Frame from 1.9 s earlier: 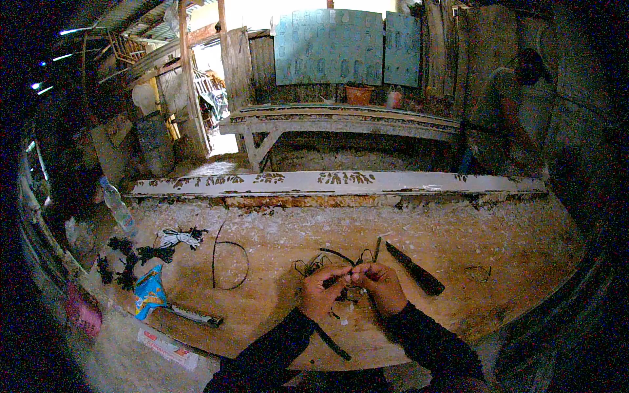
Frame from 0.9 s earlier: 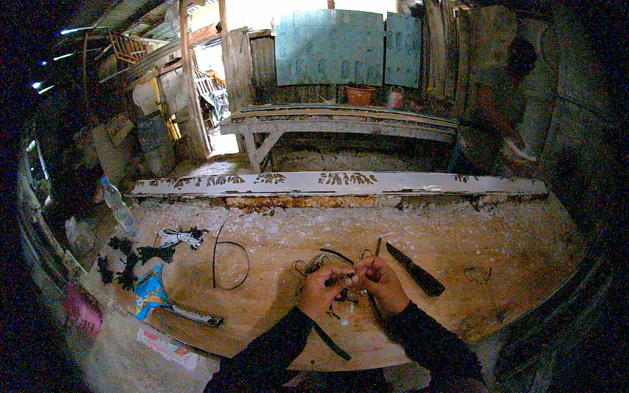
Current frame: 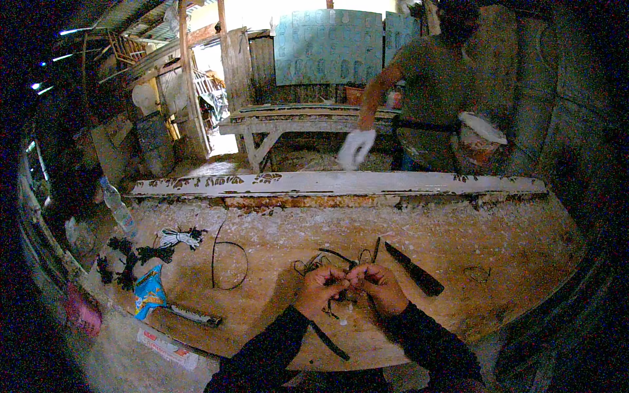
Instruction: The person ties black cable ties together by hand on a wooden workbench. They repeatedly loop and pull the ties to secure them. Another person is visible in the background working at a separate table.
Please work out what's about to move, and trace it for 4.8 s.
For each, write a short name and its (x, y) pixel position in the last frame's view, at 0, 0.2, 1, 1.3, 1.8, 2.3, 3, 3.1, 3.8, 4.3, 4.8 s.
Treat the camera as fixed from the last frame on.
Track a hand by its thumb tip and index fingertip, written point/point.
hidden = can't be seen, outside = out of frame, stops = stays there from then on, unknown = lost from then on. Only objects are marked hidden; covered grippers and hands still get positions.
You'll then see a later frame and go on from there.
bunch of black cable ties: (347, 286) (348, 287) (352, 287) (351, 288) (353, 283) (349, 285) (353, 293) (354, 294) (357, 304) (356, 300) (357, 282)
left hand: (347, 282)/(346, 279) (347, 283)/(345, 282) (346, 282)/(343, 278) (351, 285)/(351, 277) (349, 282)/(350, 276) (347, 280)/(344, 282) (354, 294)/(350, 298) (353, 296)/(350, 300) (354, 306)/(350, 311) (353, 301)/(350, 306) (356, 292)/(356, 281)
right hand: (355, 280)/(352, 278) (354, 280)/(351, 281) (359, 284)/(361, 279) (355, 287)/(354, 279) (358, 283)/(359, 270) (354, 284)/(352, 275) (356, 295)/(357, 296) (356, 296)/(357, 297) (364, 303)/(362, 304) (364, 294)/(360, 294) (372, 268)/(371, 262)

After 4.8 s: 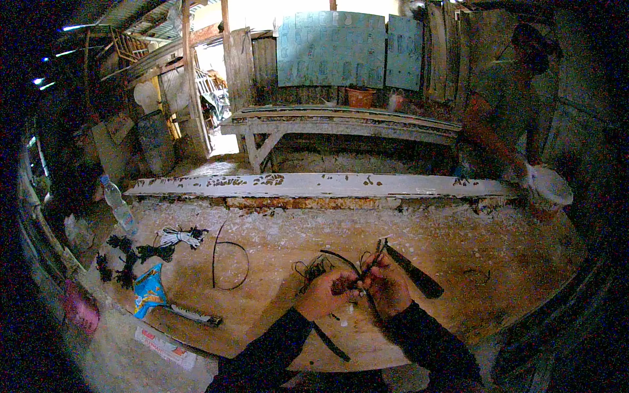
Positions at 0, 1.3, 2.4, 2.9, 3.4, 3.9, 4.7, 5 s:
bunch of black cable ties: (358, 284) (353, 281) (336, 284) (356, 281) (335, 281) (322, 282) (334, 287) (348, 280)
left hand: (357, 294)/(357, 282) (344, 280)/(342, 275) (331, 271)/(328, 262) (354, 300)/(356, 273) (328, 271)/(324, 258) (317, 264)/(313, 259) (330, 273)/(325, 260) (346, 286)/(340, 268)
right hand: (373, 270)/(372, 264) (373, 265)/(369, 265) (361, 290)/(361, 284) (362, 278)/(364, 261) (361, 277)/(361, 273) (348, 303)/(338, 303) (352, 303)/(354, 297) (360, 283)/(365, 274)

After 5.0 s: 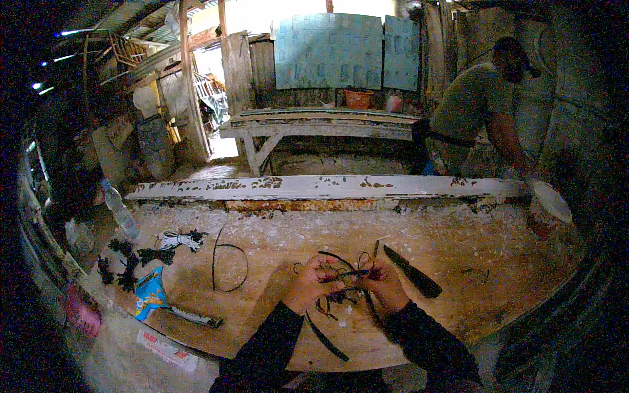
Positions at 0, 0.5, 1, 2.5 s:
bunch of black cable ties: (346, 280) (335, 285) (324, 283) (357, 286)
left hand: (344, 286)/(339, 268) (331, 278)/(326, 271) (315, 265)/(311, 262) (353, 300)/(355, 270)
right hand: (358, 283)/(363, 274) (365, 271)/(365, 266) (348, 295)/(343, 293) (366, 274)/(366, 269)

